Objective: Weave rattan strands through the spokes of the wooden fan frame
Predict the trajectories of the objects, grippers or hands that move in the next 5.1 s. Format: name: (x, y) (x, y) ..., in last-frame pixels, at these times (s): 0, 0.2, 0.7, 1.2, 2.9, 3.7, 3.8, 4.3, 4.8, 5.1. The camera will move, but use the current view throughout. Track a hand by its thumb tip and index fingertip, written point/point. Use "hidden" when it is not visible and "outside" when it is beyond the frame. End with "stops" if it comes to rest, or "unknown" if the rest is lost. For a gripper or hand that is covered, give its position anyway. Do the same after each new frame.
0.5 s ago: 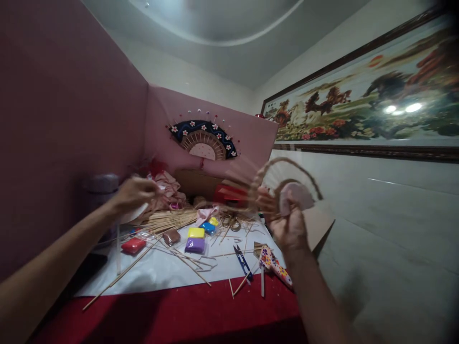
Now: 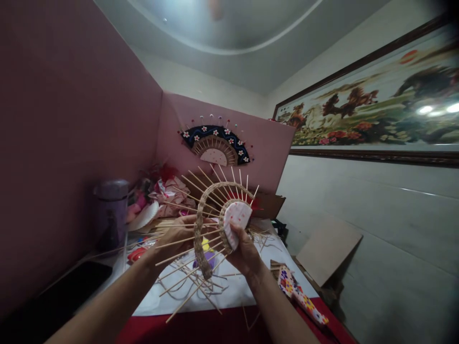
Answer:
wooden fan frame with spokes and pink center: (221, 220) (220, 223) (226, 229) (226, 227) (217, 240) stops
thin rattan strand: (197, 224) (192, 232) (194, 244) (191, 224) hidden (188, 244) (188, 244) (188, 226) (187, 221) (186, 222)
right hand: (231, 223)/(218, 222) (229, 227)/(217, 228) (233, 234)/(226, 237) (234, 235)/(230, 236) (229, 244)/(223, 244) (231, 243)/(224, 244) (231, 243)/(225, 244) stops

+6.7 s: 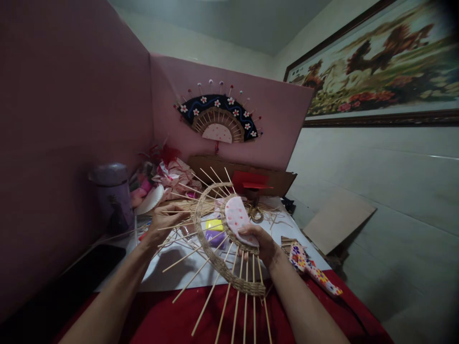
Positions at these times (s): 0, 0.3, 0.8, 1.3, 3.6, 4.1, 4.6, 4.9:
wooden fan frame with spokes and pink center: (223, 229) (222, 229) (222, 229) (222, 232) (252, 194) (258, 199) (213, 205) (198, 217)
thin rattan strand: (189, 214) (191, 207) (184, 204) (177, 200) hidden hidden hidden (233, 221)
left hand: (191, 213)/(187, 214) (187, 217)/(189, 211) (179, 205)/(177, 207) (171, 201)/(168, 203) unknown
right hand: (240, 233)/(231, 236) (240, 232)/(232, 236) (239, 231)/(230, 233) (239, 234)/(231, 237) (254, 209)/(251, 201) (246, 218)/(238, 215) (226, 224)/(228, 228) (235, 215)/(234, 219)

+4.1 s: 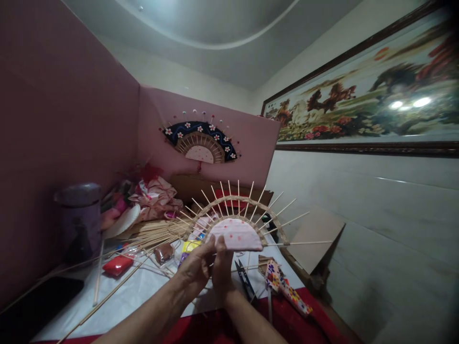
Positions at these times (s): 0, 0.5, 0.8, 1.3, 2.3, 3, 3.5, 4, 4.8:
wooden fan frame with spokes and pink center: (234, 219) (190, 226) (174, 239) (165, 236) hidden (166, 231) stops
thin rattan strand: hidden hidden (210, 242) (203, 247) (201, 268) (192, 275) (200, 279) (184, 290) (186, 302)
left hand: (217, 240)/(224, 240) (170, 219)/(180, 216) (162, 229)/(166, 226) (154, 232)/(154, 227) unknown
right hand: (221, 238)/(214, 236) (201, 245)/(204, 250) (212, 235)/(211, 240) (203, 247)/(205, 254) (215, 277)/(205, 277) (207, 290)/(198, 285) (228, 293)/(207, 286) (197, 303)/(181, 298) (204, 336)/(188, 313)

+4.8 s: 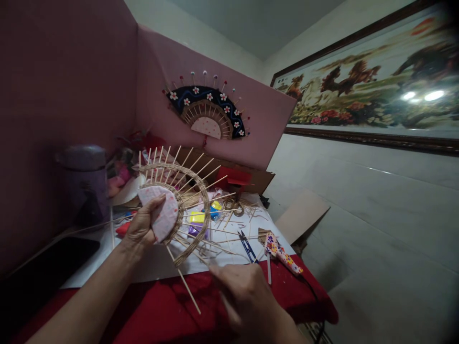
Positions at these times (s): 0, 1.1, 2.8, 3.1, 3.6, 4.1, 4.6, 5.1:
wooden fan frame with spokes and pink center: (177, 202) (175, 204) (172, 201) (172, 203) (182, 208) (186, 195) (189, 186) (191, 188)
thin rattan strand: (204, 262) (193, 252) (189, 255) (203, 254) (197, 256) (204, 246) (215, 235) (222, 235)
left hand: (166, 201)/(166, 195) (164, 200)/(166, 197) (162, 199)/(162, 195) (164, 200)/(165, 196) (172, 205)/(174, 201) (185, 210)/(187, 204) (194, 214)/(199, 211) (195, 216)/(203, 213)
right hand: (222, 287)/(206, 270) (205, 268)/(191, 255) (194, 269)/(188, 262) (211, 259)/(207, 266) (195, 254)/(190, 259) (199, 244)/(196, 248) (212, 233)/(207, 237) (225, 230)/(222, 236)

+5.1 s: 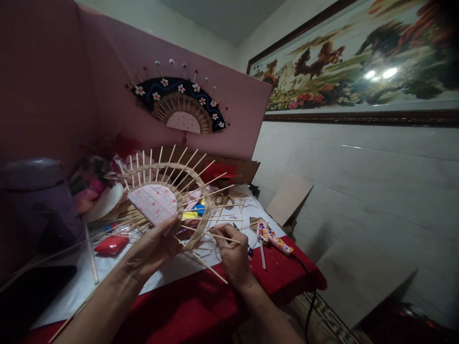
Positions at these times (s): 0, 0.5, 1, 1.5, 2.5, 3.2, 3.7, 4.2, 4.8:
wooden fan frame with spokes and pink center: (171, 191) (169, 192) (176, 193) (178, 193) (177, 193) (173, 194) (169, 191) (138, 183) (175, 187)
thin rattan strand: (211, 234) (218, 234) (219, 225) (216, 216) (214, 222) (212, 221) (207, 226) (200, 245) hidden
left hand: (180, 219)/(188, 215) (177, 217)/(182, 214) (182, 222)/(190, 221) (182, 223)/(191, 221) (180, 221)/(189, 218) (178, 220)/(187, 217) (176, 219)/(185, 213) (178, 214)/(190, 206) (216, 219)/(222, 220)
right hand: (213, 229)/(211, 235) (229, 233)/(227, 234) (229, 226)/(228, 225) (220, 219)/(221, 219) (209, 223)/(213, 228) (210, 220)/(213, 226) (202, 225)/(204, 232) (202, 250)/(198, 244) (211, 234)/(209, 231)

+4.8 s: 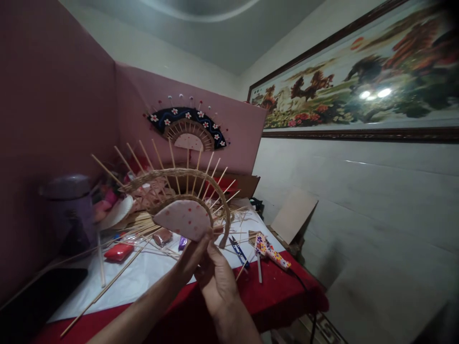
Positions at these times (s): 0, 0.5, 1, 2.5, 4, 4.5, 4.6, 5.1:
wooden fan frame with spokes and pink center: (179, 199) (175, 227) (200, 249) (197, 269) (197, 273) (200, 274) (201, 274) (221, 283)
thin rattan strand: hidden hidden hidden (172, 229) hidden (172, 230) (175, 231) (186, 236)
right hand: (208, 242)/(206, 240) (211, 228)/(206, 225) (212, 209)/(207, 215) (202, 227)/(197, 231) (198, 239)/(196, 228) (200, 241)/(198, 229) (200, 240)/(199, 228) (217, 246)/(220, 229)

